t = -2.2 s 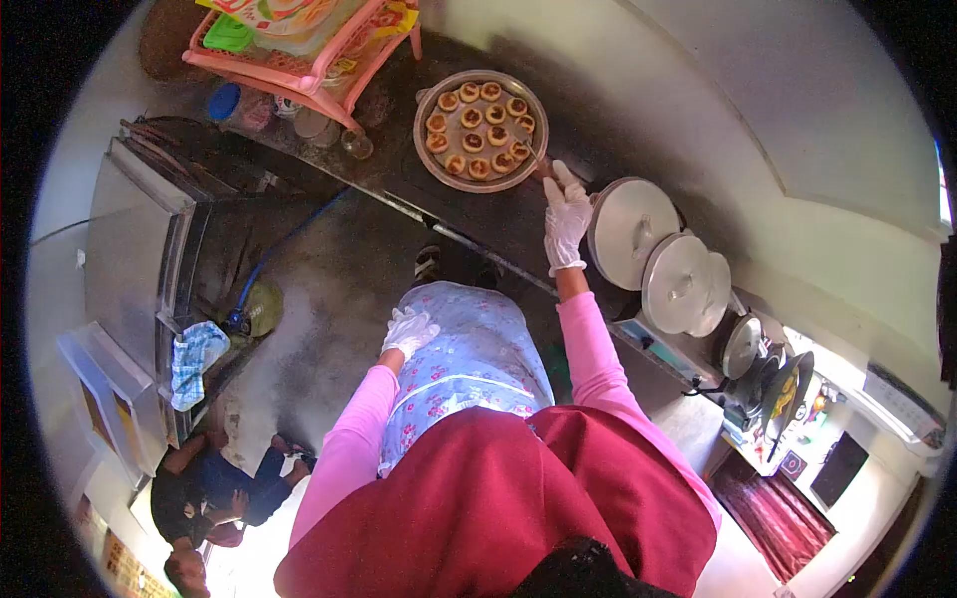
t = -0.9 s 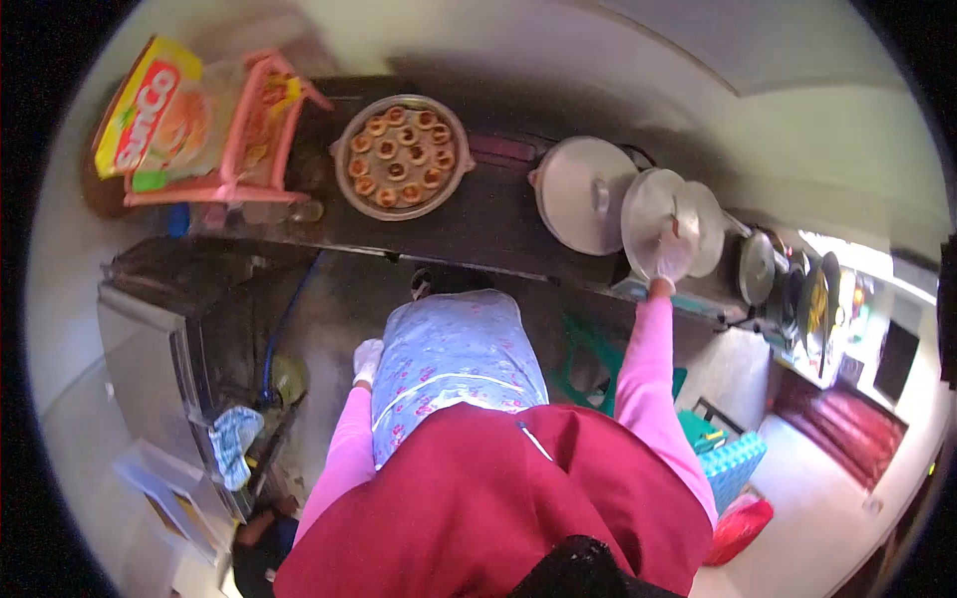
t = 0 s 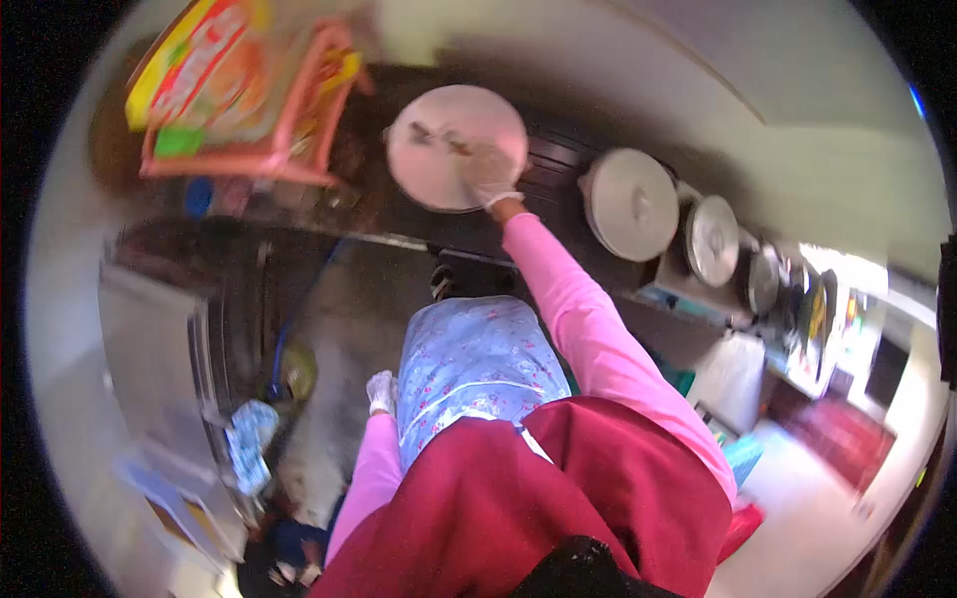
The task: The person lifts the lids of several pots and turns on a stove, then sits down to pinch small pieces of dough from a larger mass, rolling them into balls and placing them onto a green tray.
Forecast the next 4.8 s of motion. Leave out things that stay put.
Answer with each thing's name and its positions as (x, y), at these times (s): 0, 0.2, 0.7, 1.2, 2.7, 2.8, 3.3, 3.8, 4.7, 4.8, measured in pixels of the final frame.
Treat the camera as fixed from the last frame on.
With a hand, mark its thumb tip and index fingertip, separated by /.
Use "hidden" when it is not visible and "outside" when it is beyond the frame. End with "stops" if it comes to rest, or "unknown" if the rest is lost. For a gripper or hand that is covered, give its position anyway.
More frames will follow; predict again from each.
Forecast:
small spatula with wooden handle: (446, 142) (473, 150) (643, 348) (717, 316) (630, 216) (635, 217) (625, 235) stops
left hand: (388, 372)/(396, 378) (386, 342)/(389, 343) (431, 268)/(432, 269) (471, 324)/(464, 327) (561, 315)/(560, 313) (565, 321)/(564, 319) (524, 306)/(524, 304) (636, 273)/(628, 264) (581, 279)/(574, 287) (538, 285)/(536, 295)
right hand: (455, 155)/(461, 148) (489, 174)/(496, 173) (630, 353)/(625, 353) (717, 317)/(711, 315) (629, 246)/(633, 244) (635, 245)/(639, 251) (611, 351)/(605, 350) (596, 362)/(590, 362) stops

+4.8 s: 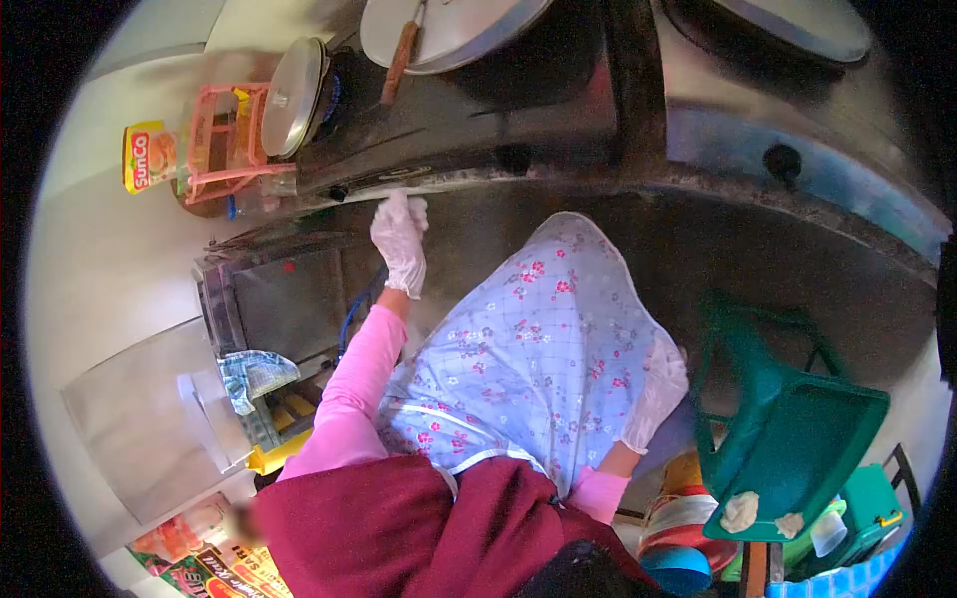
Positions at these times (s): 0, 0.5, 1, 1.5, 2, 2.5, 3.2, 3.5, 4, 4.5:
left hand: (397, 192)/(415, 210) (470, 262)/(472, 262) (466, 258)/(469, 261) (463, 252)/(465, 255) (474, 247)/(475, 247) (507, 207)/(504, 199) unknown
right hand: (658, 346)/(657, 336) (672, 364)/(673, 353) (681, 401)/(687, 386) (678, 432)/(687, 414) (667, 457)/(679, 442) (667, 458)/(678, 445) (665, 433)/(673, 420) (668, 425)/(674, 414) stops

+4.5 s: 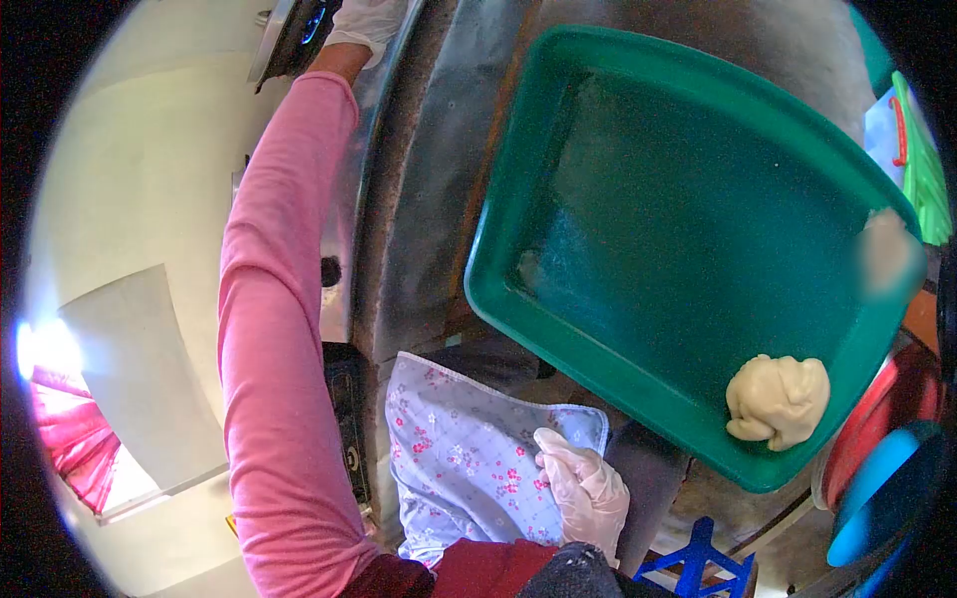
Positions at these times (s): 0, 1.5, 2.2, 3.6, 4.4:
green plastic tray: (688, 250) (688, 250) (688, 250) (688, 230) (556, 368)
green plastic stool: hidden hidden hidden (615, 328) (561, 411)
large dough mass: (778, 401) (778, 401) (778, 401) (778, 401) (594, 492)
left hand: outside outside outside (527, 300)/(580, 277) (488, 423)/(540, 411)
right hand: (549, 464)/(545, 453) (547, 463)/(546, 444) (547, 466)/(546, 446) (543, 509)/(544, 484) (528, 546)/(523, 529)

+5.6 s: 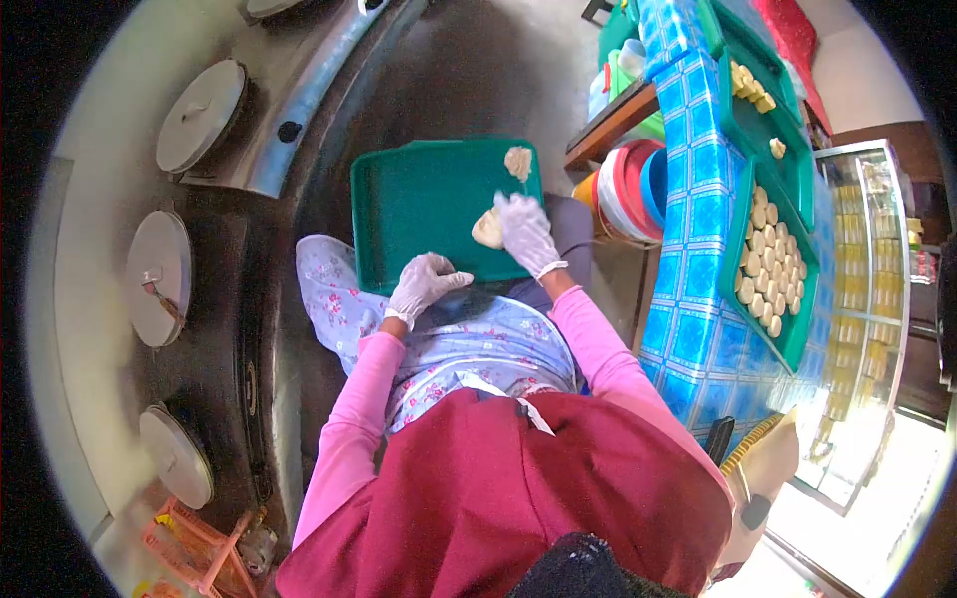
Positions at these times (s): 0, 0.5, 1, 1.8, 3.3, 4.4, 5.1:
small dough ball: hidden hidden (505, 240) (446, 203) (456, 205) (488, 216) (469, 206)
left hand: (468, 281)/(447, 280) (508, 227)/(523, 226) (514, 227)/(522, 224) (440, 198)/(440, 185) (451, 199)/(456, 193) (477, 208)/(483, 203) (466, 201)/(469, 197)
right hand: (508, 217)/(507, 205) (505, 221)/(506, 210) (512, 232)/(511, 231) (508, 170)/(509, 169) (469, 200)/(463, 193) (515, 201)/(509, 199) (477, 202)/(475, 194)

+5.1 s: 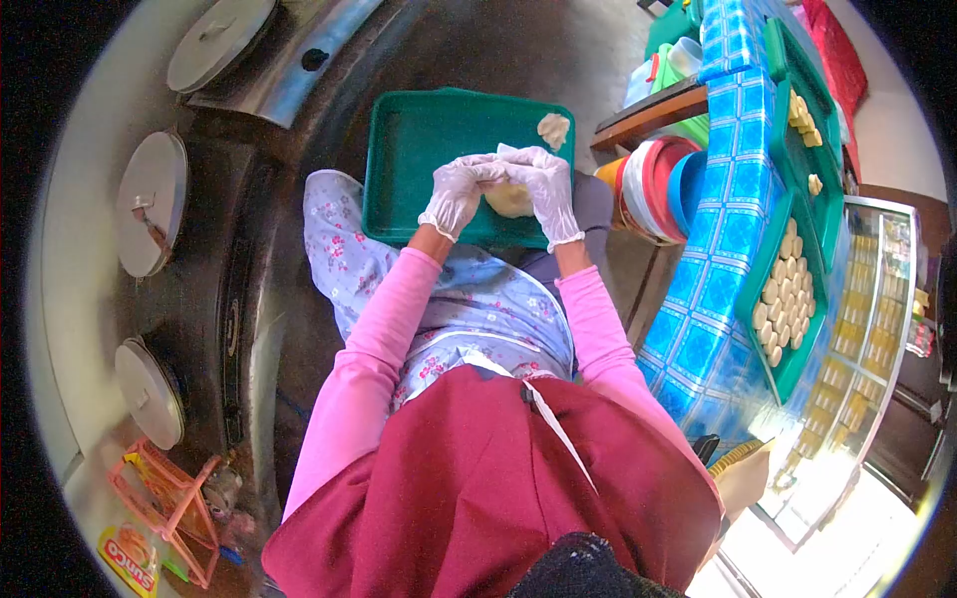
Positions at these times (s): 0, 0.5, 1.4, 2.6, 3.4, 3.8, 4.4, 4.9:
small dough ball: (495, 167) (498, 167) (491, 177) (387, 223) stops
small dough ball: hidden hidden hidden hidden (541, 196) (493, 175) (480, 159) (499, 166)
left hand: (494, 162)/(498, 158) (486, 158)/(491, 154) (489, 179)/(486, 158) (449, 194)/(463, 196) (536, 198)/(540, 194) (482, 163)/(488, 154) (477, 157)/(478, 147) (492, 161)/(496, 156)
right hand: (506, 166)/(506, 157) (509, 162)/(509, 156) (496, 166)/(493, 165) (514, 170)/(511, 161) (564, 180)/(558, 169) (554, 126)/(555, 127) (520, 137)/(521, 139) (504, 168)/(504, 170)

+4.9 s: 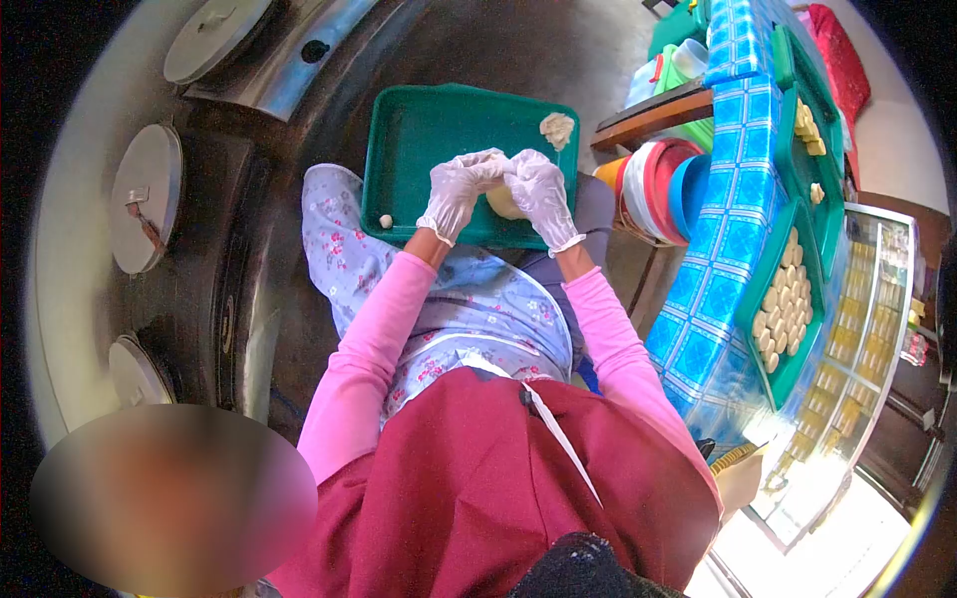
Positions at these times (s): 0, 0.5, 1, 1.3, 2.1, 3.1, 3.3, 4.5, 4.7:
small dough ball: (502, 166) (496, 170) (510, 181) (515, 186) (508, 181) (510, 183) (511, 178) (470, 182) hidden
left hand: (496, 160)/(499, 155) (493, 172)/(495, 168) (505, 176)/(501, 161) (512, 178)/(508, 165) (505, 174)/(509, 169) (497, 168)/(509, 167) (503, 176)/(510, 167) (468, 192)/(460, 173) (357, 187)/(366, 180)
right hand: (507, 168)/(507, 170) (506, 176)/(502, 170) (526, 194)/(528, 194) (542, 184)/(535, 182) (560, 182)/(554, 178) (520, 183)/(516, 174) (520, 185)/(520, 177) (465, 186)/(457, 177) (411, 197)/(408, 191)

